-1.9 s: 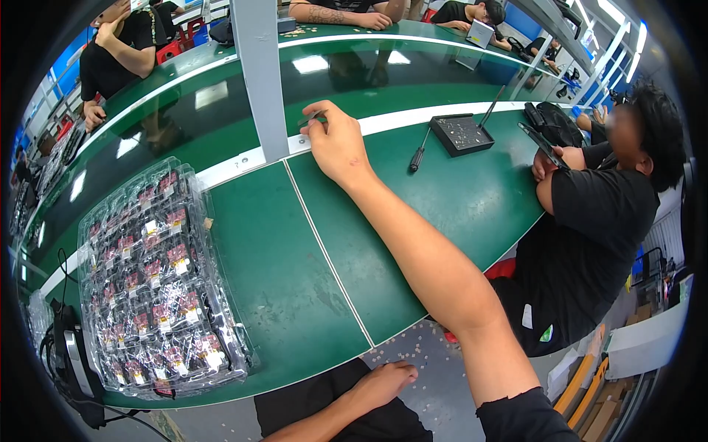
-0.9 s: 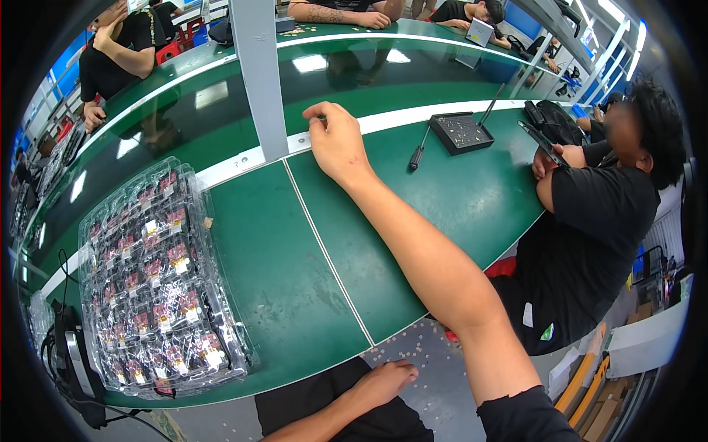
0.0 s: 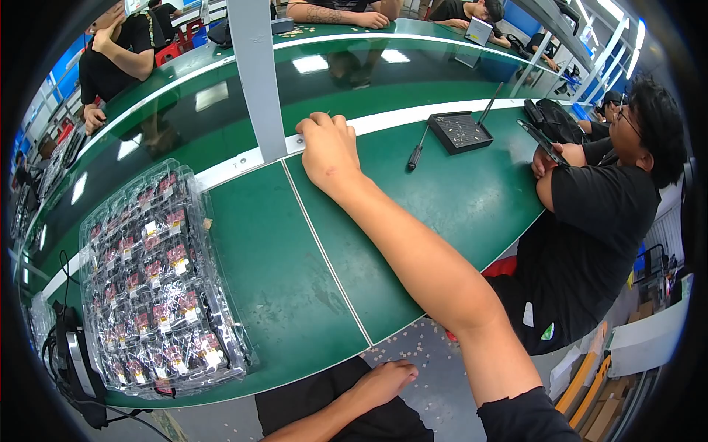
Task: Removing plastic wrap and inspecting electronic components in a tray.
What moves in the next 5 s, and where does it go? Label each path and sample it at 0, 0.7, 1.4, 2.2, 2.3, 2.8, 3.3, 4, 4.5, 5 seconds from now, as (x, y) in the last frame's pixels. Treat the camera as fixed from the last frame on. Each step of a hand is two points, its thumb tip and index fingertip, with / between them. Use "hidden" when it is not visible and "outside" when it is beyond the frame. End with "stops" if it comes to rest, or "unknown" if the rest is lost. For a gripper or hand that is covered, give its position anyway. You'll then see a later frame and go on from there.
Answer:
right hand: (316, 142)/(304, 130) (308, 150)/(305, 148) (309, 151)/(308, 142) (304, 151)/(306, 144) (305, 152)/(306, 144) (308, 153)/(306, 142) (305, 151)/(303, 143) (304, 169)/(302, 162) (307, 164)/(308, 157) (313, 159)/(312, 154)

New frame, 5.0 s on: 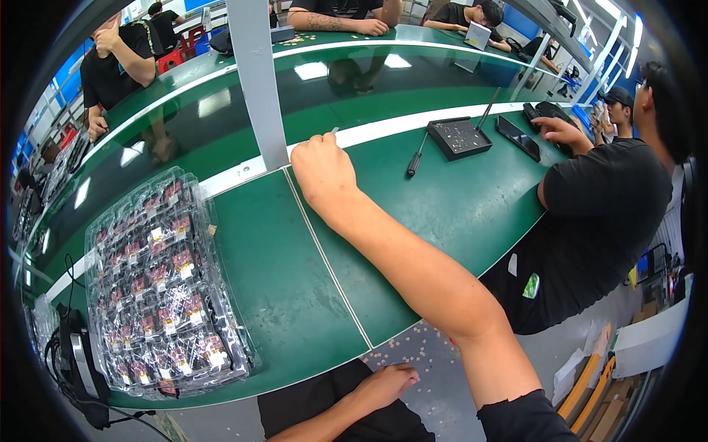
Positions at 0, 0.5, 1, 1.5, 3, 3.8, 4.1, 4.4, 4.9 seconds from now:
metal tweezers: (334, 131) (337, 129) (338, 129) (334, 131) (307, 137) (305, 135) (304, 134) (307, 139) (306, 141)
right hand: (315, 167)/(313, 162) (318, 164)/(316, 159) (316, 163)/(315, 158) (316, 167)/(314, 161) (306, 170)/(302, 168) (325, 143)/(315, 129) (326, 132)/(318, 122) (324, 133)/(316, 127) (323, 133)/(314, 129)

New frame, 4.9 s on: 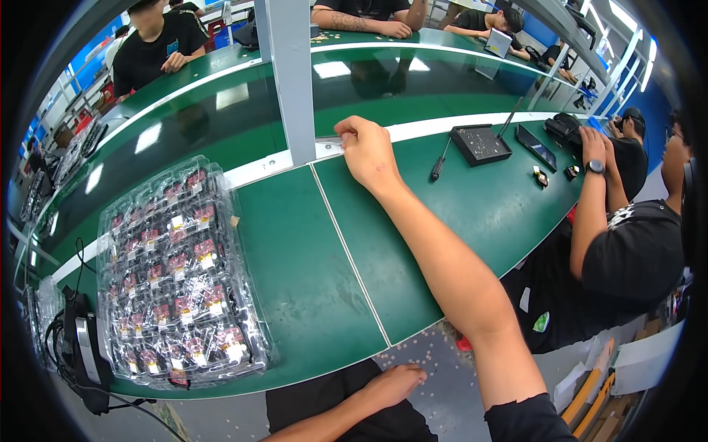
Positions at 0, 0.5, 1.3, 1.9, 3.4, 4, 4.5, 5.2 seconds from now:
right hand: (349, 131)/(340, 127) (348, 138)/(338, 135) (342, 139)/(335, 139) (341, 145)/(335, 142) (342, 144)/(331, 138) (337, 142)/(326, 135) (338, 145)/(326, 138) (335, 150)/(330, 141)

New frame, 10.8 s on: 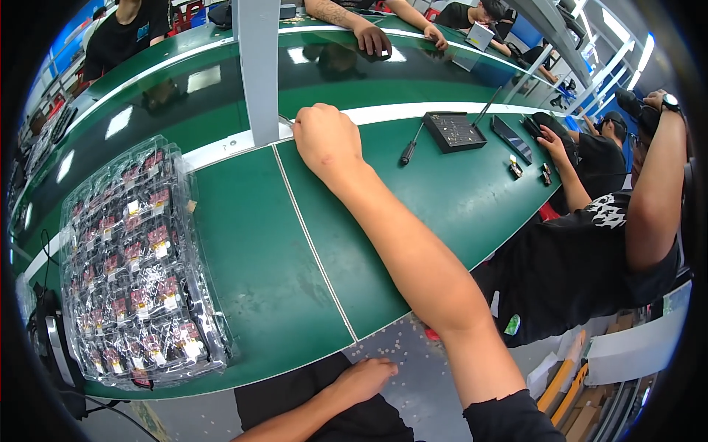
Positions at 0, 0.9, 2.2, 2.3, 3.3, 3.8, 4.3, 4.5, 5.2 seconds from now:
metal tweezers: (287, 122) (308, 102) hidden hidden hidden hidden hidden hidden hidden
right hand: (305, 125)/(307, 130) (338, 92)/(338, 96) (355, 88)/(350, 85) (353, 88)/(350, 85) (336, 89)/(338, 88) (330, 90)/(331, 89) (327, 89)/(328, 89) stops

